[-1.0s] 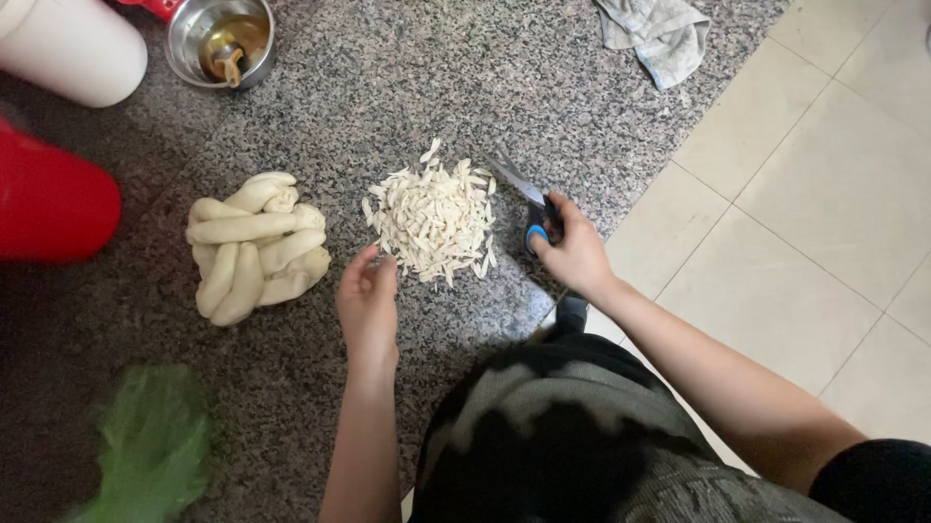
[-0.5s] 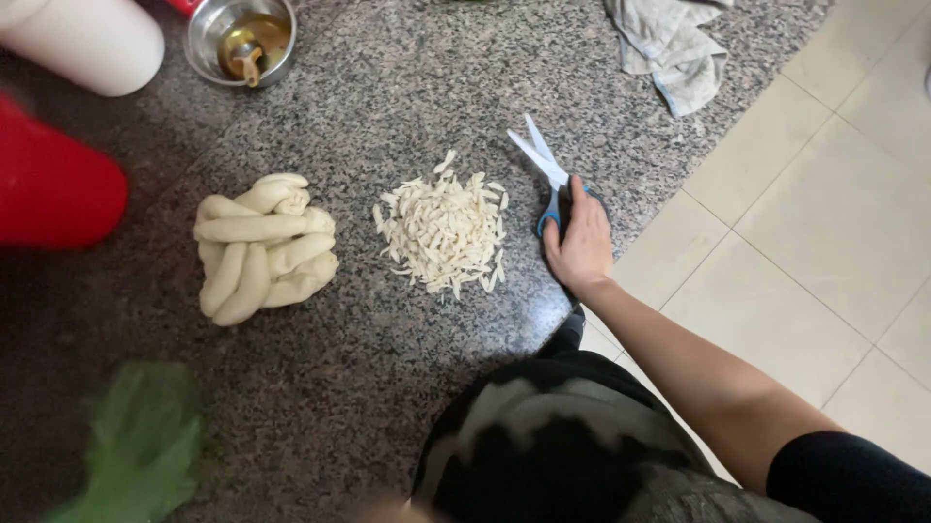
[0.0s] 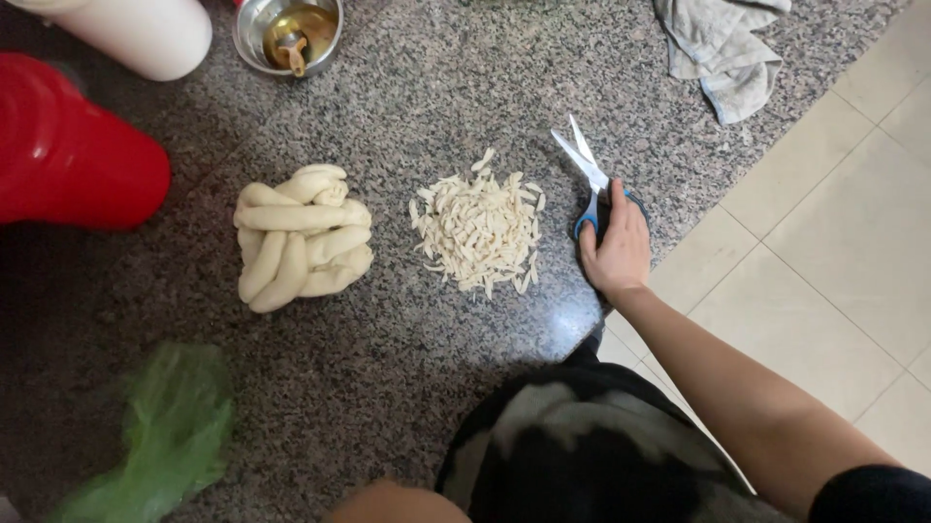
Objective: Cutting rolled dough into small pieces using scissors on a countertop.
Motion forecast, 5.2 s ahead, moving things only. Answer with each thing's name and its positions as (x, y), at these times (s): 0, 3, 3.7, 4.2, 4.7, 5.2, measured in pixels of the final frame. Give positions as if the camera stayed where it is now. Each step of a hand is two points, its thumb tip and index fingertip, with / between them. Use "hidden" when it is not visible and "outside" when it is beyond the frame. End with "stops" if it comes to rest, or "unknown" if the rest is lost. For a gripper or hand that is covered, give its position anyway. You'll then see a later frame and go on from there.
long roll of white dough: (294, 218) (294, 218) (294, 218) (294, 218) (294, 218) (320, 191)
left hand: (356, 416)/(355, 353) outside (418, 263)/(393, 234) (408, 273)/(367, 251) (378, 237)/(351, 208) (346, 195)/(331, 172)

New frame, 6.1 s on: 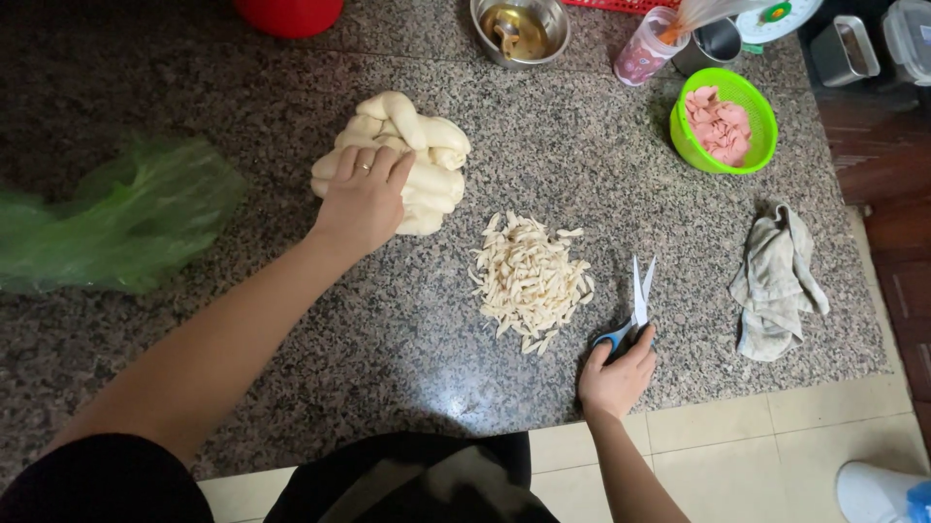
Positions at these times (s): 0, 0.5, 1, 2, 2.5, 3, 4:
scissors with blue and black handles: (640, 315) (640, 315) (640, 315) (640, 315) (640, 315) (678, 304) (548, 347)
long roll of white dough: (402, 169) (390, 194) (391, 209) (488, 295) (509, 304) (510, 316) (495, 312)
left hand: (392, 186)/(415, 154) (392, 197)/(389, 191) (381, 200)/(396, 184) (488, 275)/(489, 272) (514, 289)/(520, 284) (511, 283)/(516, 282) (502, 292)/(505, 253)
right hand: (603, 344)/(651, 327) (610, 338)/(657, 318) (619, 334)/(666, 315) (632, 330)/(682, 309) (635, 326)/(685, 306) (642, 330)/(698, 312) (547, 407)/(569, 345)

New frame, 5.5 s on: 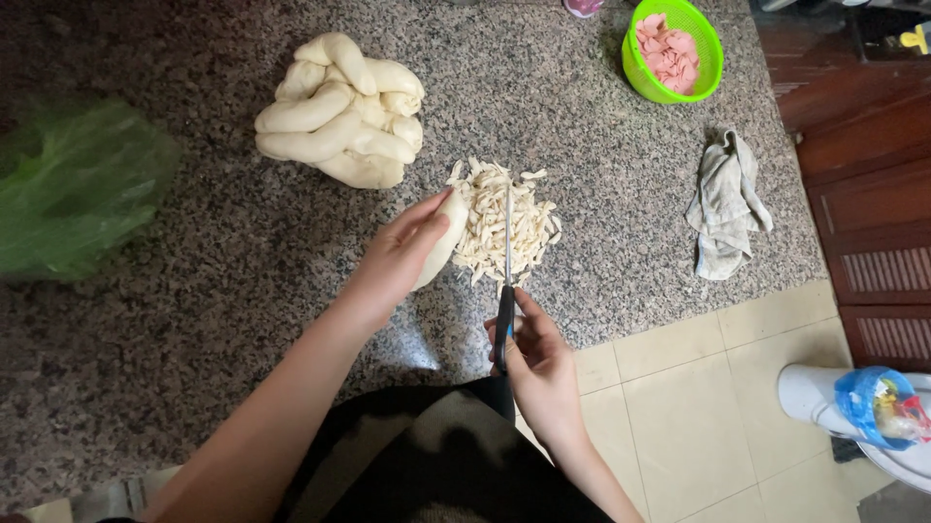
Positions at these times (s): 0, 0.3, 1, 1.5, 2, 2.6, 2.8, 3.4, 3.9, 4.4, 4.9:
scissors with blue and black handles: (508, 283) (503, 285) (483, 283) stops
long roll of white dough: (444, 240) (440, 245) (445, 251) (445, 252) (448, 267) (444, 268) stops
left hand: (447, 225)/(453, 191) (439, 222)/(448, 202) (459, 236)/(463, 211) (455, 232)/(463, 209) (461, 237)/(466, 218) (459, 241)/(458, 215) (453, 239)/(456, 211) (447, 235)/(453, 222) (445, 235)/(458, 225) (462, 242)/(465, 225) (456, 240)/(454, 215)
right hand: (499, 338)/(515, 292) (500, 337)/(508, 294) (491, 337)/(485, 296) (489, 336)/(487, 293) (496, 328)/(491, 291) (491, 333)/(493, 290) (489, 335)/(493, 290) (500, 323)/(498, 284) (488, 330)/(493, 285) (504, 321)/(499, 283) (492, 329)/(492, 287)

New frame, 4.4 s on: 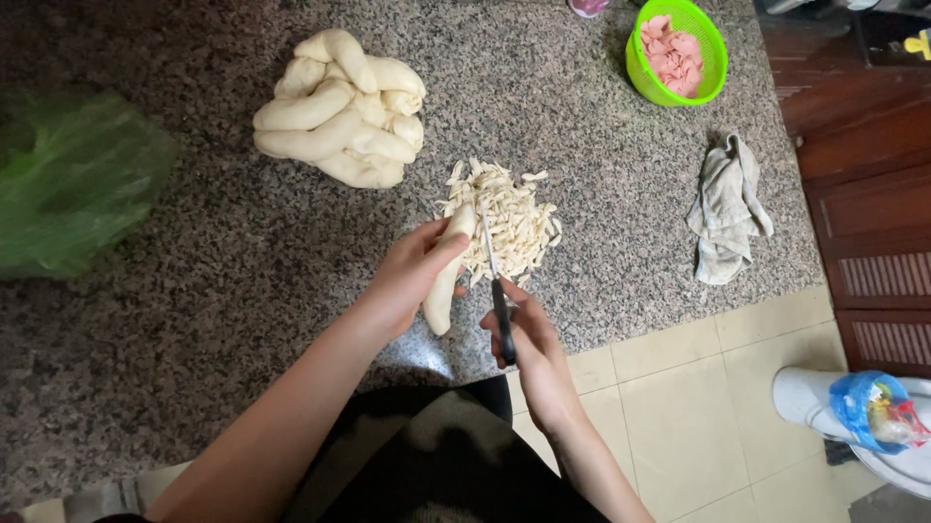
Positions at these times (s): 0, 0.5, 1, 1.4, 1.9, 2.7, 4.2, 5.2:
left hand: (465, 243)/(468, 226) (460, 240)/(457, 214) (437, 228)/(455, 215) (460, 238)/(463, 221) (441, 227)/(453, 216) (439, 217)/(448, 218) (450, 220)/(458, 226) (448, 214)/(455, 223)

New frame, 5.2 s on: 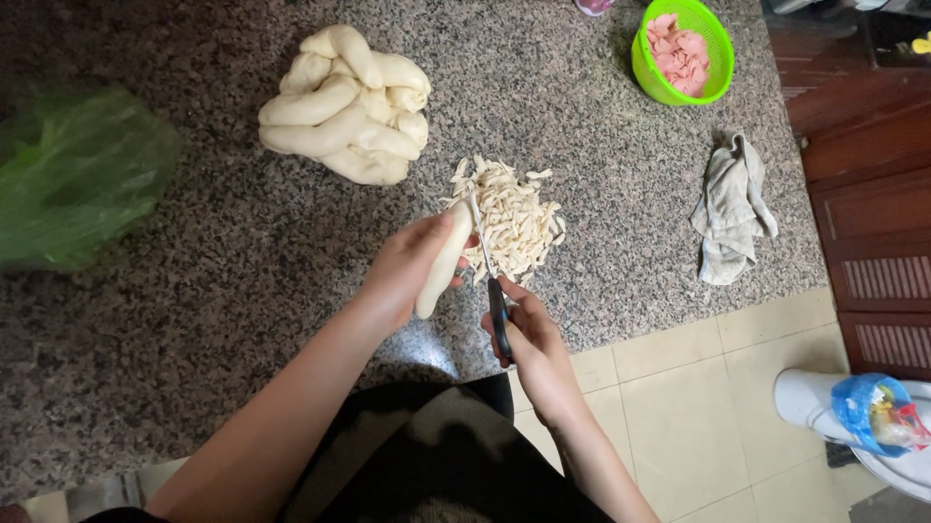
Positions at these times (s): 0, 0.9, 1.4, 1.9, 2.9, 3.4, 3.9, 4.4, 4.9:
right hand: (489, 320)/(497, 286) (488, 321)/(495, 289) (507, 312)/(505, 287) (490, 328)/(491, 288) (491, 320)/(484, 292) (498, 313)/(494, 291) (500, 314)/(486, 293) (499, 314)/(497, 291) (484, 317)/(492, 289)

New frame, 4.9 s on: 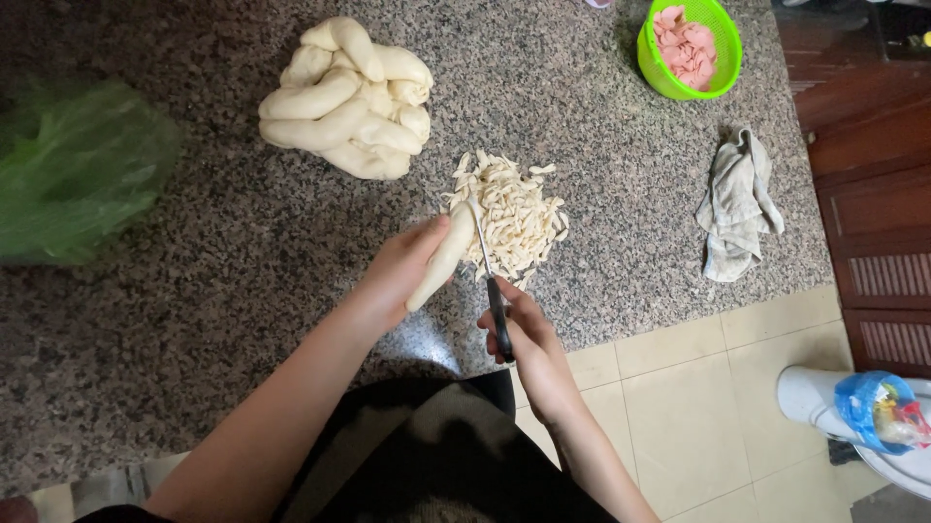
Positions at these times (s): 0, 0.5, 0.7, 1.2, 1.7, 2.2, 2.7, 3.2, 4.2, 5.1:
left hand: (448, 217)/(449, 227) (429, 215)/(444, 221) (423, 204)/(448, 223) (454, 223)/(457, 234) (456, 220)/(442, 227) (461, 231)/(451, 226) (446, 209)/(446, 225) (432, 211)/(440, 224) (443, 216)/(450, 229) (456, 226)/(447, 231)

